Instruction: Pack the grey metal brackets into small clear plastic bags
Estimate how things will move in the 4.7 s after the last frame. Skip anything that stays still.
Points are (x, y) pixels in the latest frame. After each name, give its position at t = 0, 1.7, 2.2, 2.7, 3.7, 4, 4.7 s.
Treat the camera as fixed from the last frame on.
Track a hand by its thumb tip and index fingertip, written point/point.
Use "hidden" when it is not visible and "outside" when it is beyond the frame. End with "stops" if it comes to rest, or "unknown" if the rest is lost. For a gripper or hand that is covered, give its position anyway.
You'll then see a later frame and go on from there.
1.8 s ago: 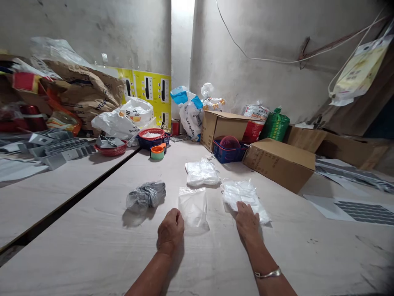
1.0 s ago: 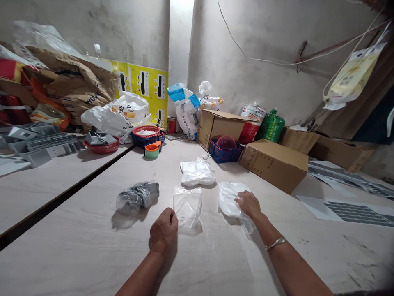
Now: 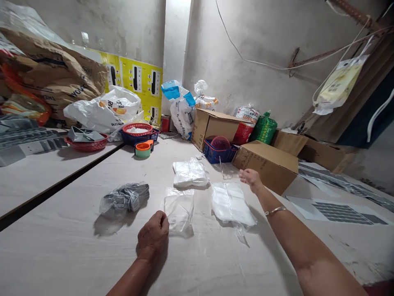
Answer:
left hand: (164, 219)/(164, 225) (163, 221)/(164, 225) (169, 230)/(168, 233) (167, 229)/(166, 231) (163, 222)/(166, 223) (161, 223)/(164, 224) (163, 225)/(166, 228)
right hand: (238, 168)/(239, 172) (224, 190)/(227, 193) (199, 187)/(196, 176) (195, 187)/(194, 177) (191, 219)/(192, 216) (195, 218)/(194, 216) (197, 222)/(194, 223)

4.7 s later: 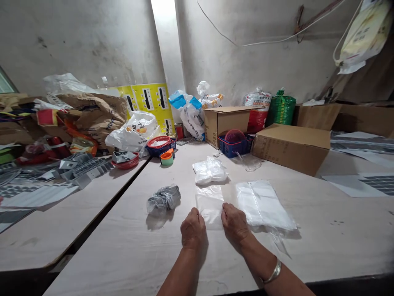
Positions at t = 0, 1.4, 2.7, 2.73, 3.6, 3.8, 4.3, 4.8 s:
small clear plastic bag: (210, 204) (209, 207) (219, 204) (219, 204) (210, 205) (210, 205) (210, 203) (208, 207)
left hand: (197, 216)/(200, 219) (196, 221)/(200, 221) (60, 192)/(205, 133) (98, 198)/(202, 151) (196, 224)/(196, 225) (199, 223)/(194, 216) (204, 217)/(197, 212) (196, 219)/(197, 221)

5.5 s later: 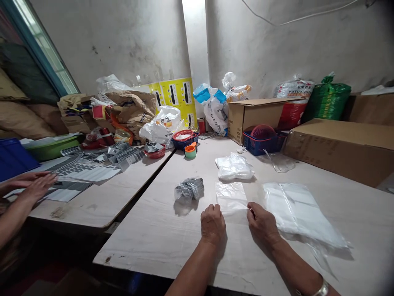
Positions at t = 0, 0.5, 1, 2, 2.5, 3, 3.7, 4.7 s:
grey metal bracket: hidden hidden hidden (120, 186) (128, 183) (133, 179) (244, 239) (239, 228)
left hand: (217, 213)/(220, 214) (219, 212)/(221, 214) (218, 210)/(220, 213) (186, 206)/(180, 197) (138, 186)/(120, 185) (134, 185)/(131, 184) (237, 221)/(241, 236) (227, 210)/(233, 223)

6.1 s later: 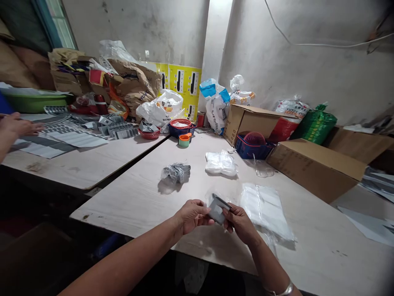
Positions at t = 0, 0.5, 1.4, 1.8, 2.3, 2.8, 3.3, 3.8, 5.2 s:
small clear plastic bag: (217, 203) (216, 206) (215, 219) (214, 214) (218, 206) (220, 206) (213, 204) (218, 215) (215, 210)
grey metal bracket: (218, 209) (217, 213) (221, 216) (219, 217) (212, 223) (214, 222) (213, 209) (218, 215) (215, 211)
left hand: (214, 209)/(206, 207) (213, 212)/(204, 211) (203, 221)/(208, 212) (203, 223)/(204, 220) (204, 209)/(202, 214) (209, 213)/(210, 214) (206, 210)/(206, 216) (210, 205)/(207, 208) (213, 222)/(217, 224)
right hand: (224, 209)/(222, 215) (223, 213)/(226, 221) (225, 216)/(227, 222) (223, 216)/(225, 223) (217, 223)/(219, 227) (223, 232)/(220, 224) (221, 214)/(225, 218) (231, 202)/(234, 206) (221, 223)/(214, 216)

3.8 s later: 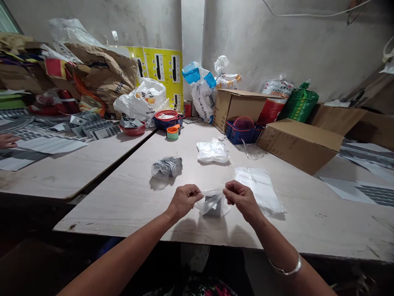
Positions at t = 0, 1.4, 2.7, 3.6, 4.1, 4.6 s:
small clear plastic bag: (212, 202) (210, 198) (205, 196) (173, 166) hidden hidden
grey metal bracket: (212, 203) (210, 199) (205, 197) (173, 166) hidden hidden
left hand: (204, 194)/(201, 197) (208, 210)/(212, 211) (205, 203)/(204, 194) (159, 162)/(162, 160) (159, 163)/(162, 162) (151, 162)/(144, 158)
right hand: (224, 189)/(227, 192) (216, 209)/(209, 204) (212, 199)/(210, 200) (173, 173)/(175, 166) (169, 179)/(173, 165) (204, 182)/(205, 176)

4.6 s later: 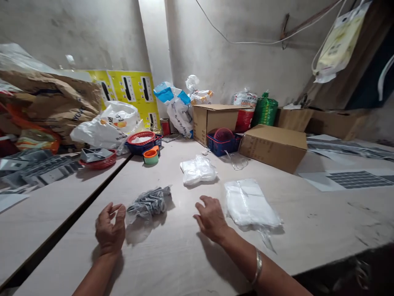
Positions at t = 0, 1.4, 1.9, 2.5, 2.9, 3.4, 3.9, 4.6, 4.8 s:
small clear plastic bag: hidden (205, 219) (201, 215) (209, 225) (217, 250) (199, 216) (200, 209) (202, 213) (202, 213)
left hand: (126, 206)/(117, 202) (198, 219)/(195, 220) (199, 226)/(194, 218) (190, 219)/(180, 213) (208, 231)/(210, 223) (195, 220)/(186, 227) (199, 212)/(192, 222) (204, 226)/(192, 211) (197, 223)/(195, 214)
right hand: (196, 215)/(196, 206) (219, 201)/(217, 198) (214, 209)/(213, 196) (222, 212)/(217, 193) (230, 213)/(216, 196) (235, 192)/(231, 185) (206, 227)/(207, 219) (215, 214)/(212, 216) (213, 220)/(212, 222)

